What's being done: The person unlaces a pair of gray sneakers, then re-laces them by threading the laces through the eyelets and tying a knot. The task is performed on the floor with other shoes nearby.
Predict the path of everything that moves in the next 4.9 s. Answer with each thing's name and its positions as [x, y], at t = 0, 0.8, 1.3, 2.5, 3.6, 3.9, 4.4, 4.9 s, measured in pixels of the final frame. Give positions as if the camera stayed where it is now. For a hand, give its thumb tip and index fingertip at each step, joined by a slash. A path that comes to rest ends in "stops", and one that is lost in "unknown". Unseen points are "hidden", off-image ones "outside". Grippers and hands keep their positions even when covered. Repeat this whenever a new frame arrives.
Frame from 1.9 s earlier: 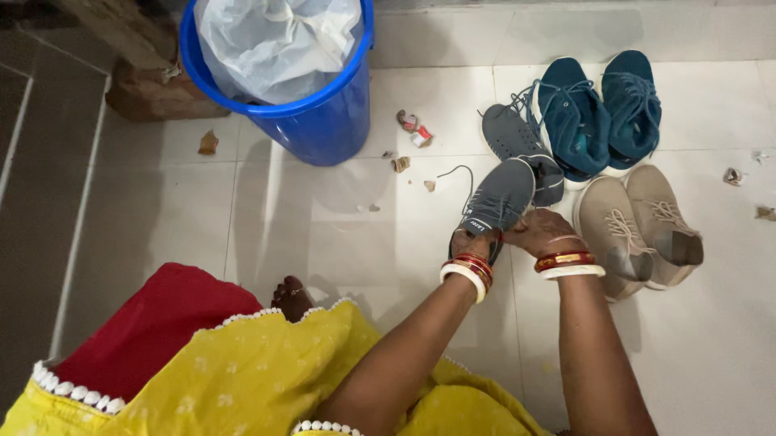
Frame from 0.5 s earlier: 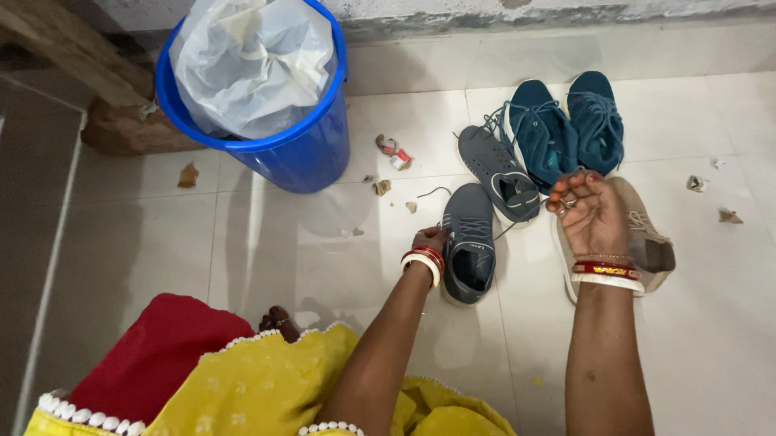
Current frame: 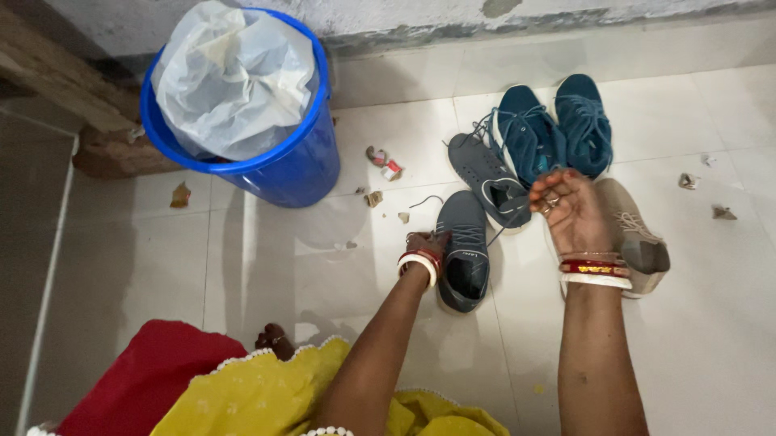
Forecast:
gray shoelace: [464, 234] [488, 223] [475, 237] [476, 239] [467, 237] stops
left hand: [446, 236]/[429, 241] [494, 207]/[505, 206] [479, 184]/[494, 192] [473, 227]/[474, 222] [442, 221]/[436, 223] [449, 211]/[450, 217] [440, 212]/[444, 218] [450, 213]/[453, 217]
right hand: [570, 174]/[556, 184] [539, 172]/[518, 185] [480, 245]/[479, 228] [488, 230]/[478, 222] [503, 238]/[507, 238] [490, 255]/[488, 240] [486, 243]/[483, 248] [505, 225]/[497, 225]

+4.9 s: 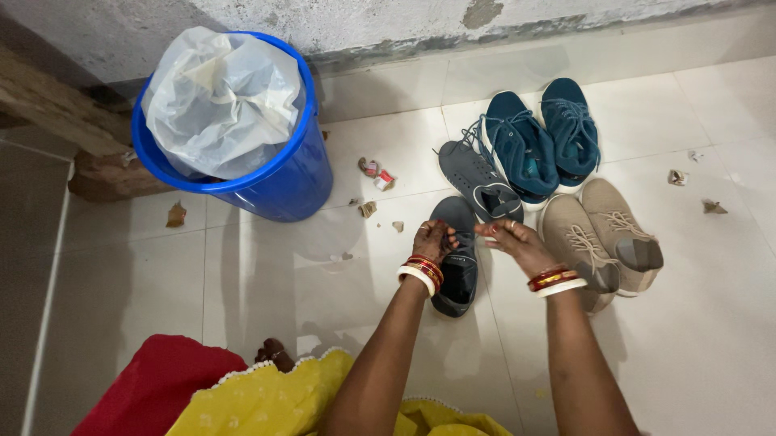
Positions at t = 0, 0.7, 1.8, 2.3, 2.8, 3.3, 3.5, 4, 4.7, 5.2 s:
left hand: [442, 221]/[445, 226] [457, 229]/[462, 228] [455, 236]/[453, 239] [441, 236]/[449, 241] [457, 251]/[458, 251] [454, 249]/[455, 251] [451, 245]/[454, 249] [461, 253]/[462, 254] [461, 249]/[459, 253] [456, 242]/[451, 245]
right hand: [495, 231]/[488, 231] [471, 240]/[469, 232] [474, 244]/[467, 240] [467, 247]/[459, 241] [466, 244]/[462, 241] [470, 249]/[462, 246] [471, 250]/[465, 246] [473, 247]/[469, 246] [470, 245]/[462, 238] [471, 247]/[462, 244]

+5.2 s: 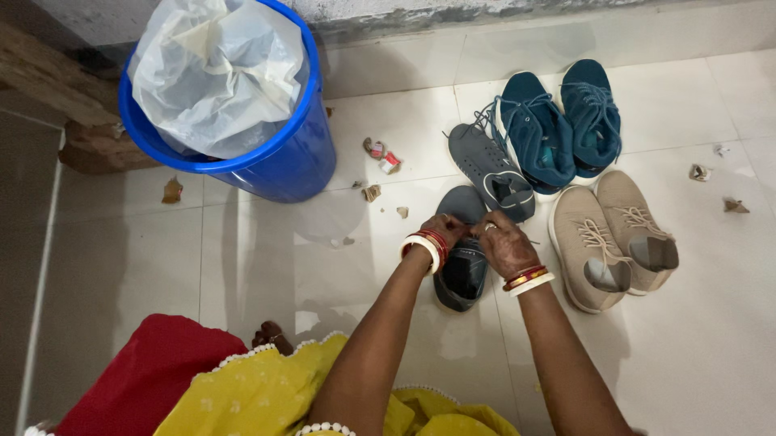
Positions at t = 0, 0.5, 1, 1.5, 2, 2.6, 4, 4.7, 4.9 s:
gray sneaker: [461, 249] [461, 249] [461, 249] [461, 249] [462, 245] [447, 248] [445, 164] [442, 179] [442, 179]
gray sneaker: [491, 173] [491, 173] [491, 173] [491, 173] [491, 173] [487, 185] [494, 219] [487, 218] [488, 233]
gray shoelace: [469, 233] [467, 232] [472, 236] [467, 235] [447, 169] stops
gray shoelace: [485, 117] [485, 117] [485, 117] [485, 117] [485, 117] [485, 117] [480, 124] [485, 135] [490, 167]
left hand: [465, 228]/[460, 231] [463, 232]/[467, 231] [460, 230]/[458, 232] [444, 225]/[444, 228] [467, 264]/[449, 214] [427, 242]/[424, 226] [457, 191]/[456, 163] [487, 234]/[492, 219] [500, 212]/[483, 178]
right hand: [482, 234]/[473, 231] [474, 233]/[469, 227] [504, 240]/[498, 233] [506, 248]/[504, 241] [510, 233]/[508, 212] [496, 232]/[503, 222] [506, 171]/[509, 159] [513, 162]/[505, 162] [535, 193]/[529, 203]

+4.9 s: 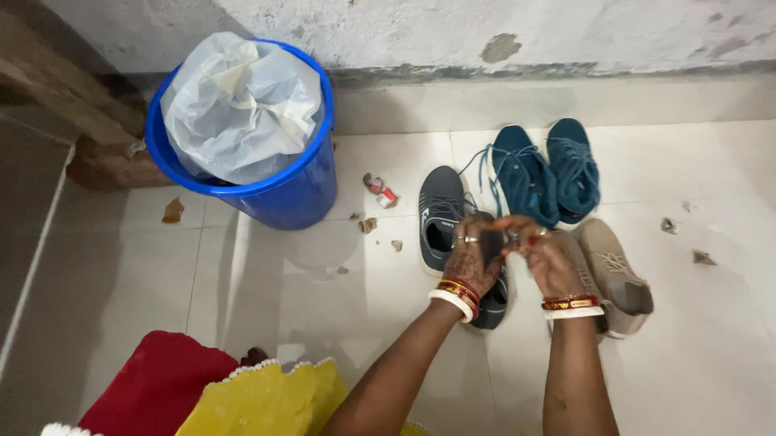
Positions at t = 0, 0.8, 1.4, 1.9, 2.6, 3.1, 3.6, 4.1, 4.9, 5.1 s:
gray sneaker: [487, 276] [493, 277] [492, 273] [489, 270] [476, 279] [476, 280] [464, 286] [461, 284] stops
gray shoelace: [491, 216] [619, 295] [543, 363] [518, 364] [529, 364] [523, 364] [531, 351] [543, 332] stops
left hand: [499, 257]/[485, 225] [520, 329]/[518, 325] [494, 304]/[491, 297] [479, 319]/[485, 299] [485, 310]/[471, 304] [471, 275]/[470, 290] [457, 288]/[452, 305] [443, 282]/[457, 307] [445, 277]/[455, 304] [431, 293]/[450, 293]
right hand: [532, 242]/[527, 251] outside [586, 247]/[578, 259] [500, 289]/[508, 284] [500, 295]/[504, 300] [511, 282]/[510, 277] [505, 281]/[507, 275] [499, 283]/[500, 292] [488, 290]/[492, 291] [488, 294]/[496, 298]

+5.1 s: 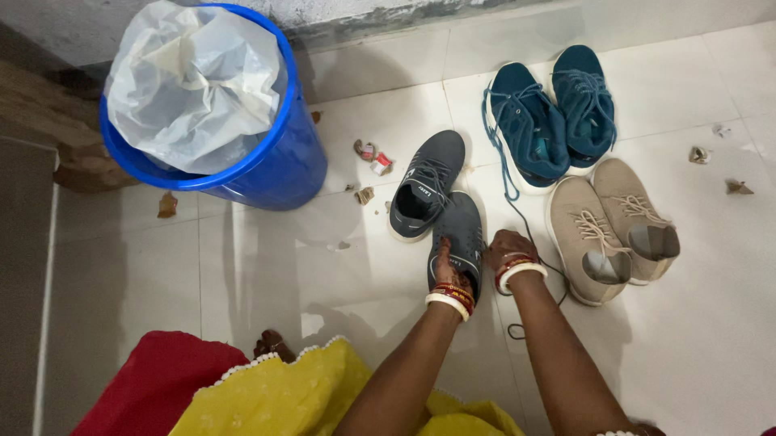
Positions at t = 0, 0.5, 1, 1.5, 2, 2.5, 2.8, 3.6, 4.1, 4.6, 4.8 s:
gray sneaker: [457, 246] [455, 248] [455, 247] [453, 245] [453, 246] [453, 245] [454, 245] [475, 258] stops
gray shoelace: [546, 285] [521, 319] [518, 320] [513, 324] [511, 324] [511, 325] [511, 325] [521, 324] [514, 331] stops
left hand: [431, 257]/[453, 255] [444, 242]/[459, 245] [444, 239]/[456, 258] [443, 238]/[458, 247] [446, 242]/[454, 260] [455, 243]/[460, 261] [456, 245]/[461, 262] [461, 246]/[462, 261] [460, 245]/[464, 262] stops
right hand: [489, 252]/[499, 255] [485, 240]/[482, 234] [480, 238]/[479, 237] [473, 239]/[477, 230] [472, 234]/[476, 228] [473, 229]/[470, 219] [469, 228]/[473, 225] [491, 221]/[485, 218] [482, 231]/[474, 228] [484, 232]/[484, 233] [483, 238]/[484, 233]

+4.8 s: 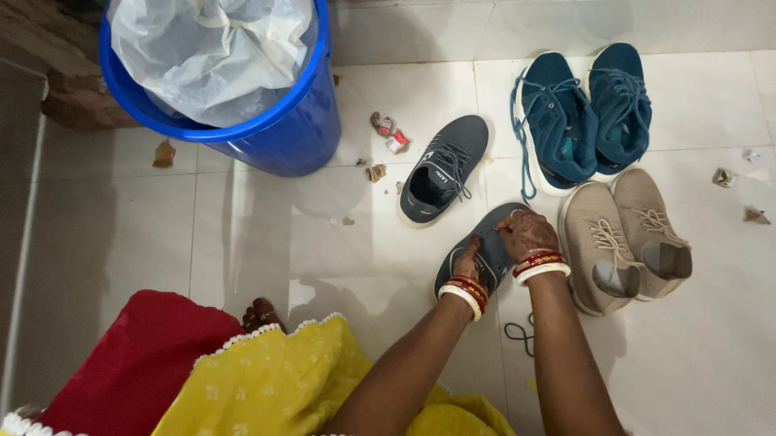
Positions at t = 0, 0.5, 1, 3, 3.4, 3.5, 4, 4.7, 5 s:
gray sneaker: [484, 251] [480, 250] [472, 249] [459, 243] [457, 243] [457, 245] [458, 246] [451, 237] [442, 242]
gray shoelace: [519, 331] [518, 331] [512, 332] [543, 246] [542, 253] [541, 252] [513, 266] [627, 189] [718, 182]
left hand: [475, 235]/[478, 253] [457, 234]/[476, 246] [466, 234]/[481, 241] [444, 233]/[458, 254] [442, 233]/[453, 252] [443, 234]/[452, 252] [444, 235]/[454, 258] [436, 231]/[448, 252] [429, 232]/[441, 252]
right hand: [502, 231]/[502, 226] [492, 227]/[494, 228] [484, 226]/[481, 219] outside [609, 214]/[602, 203] [568, 210]/[565, 200] [540, 207]/[542, 206] outside outside

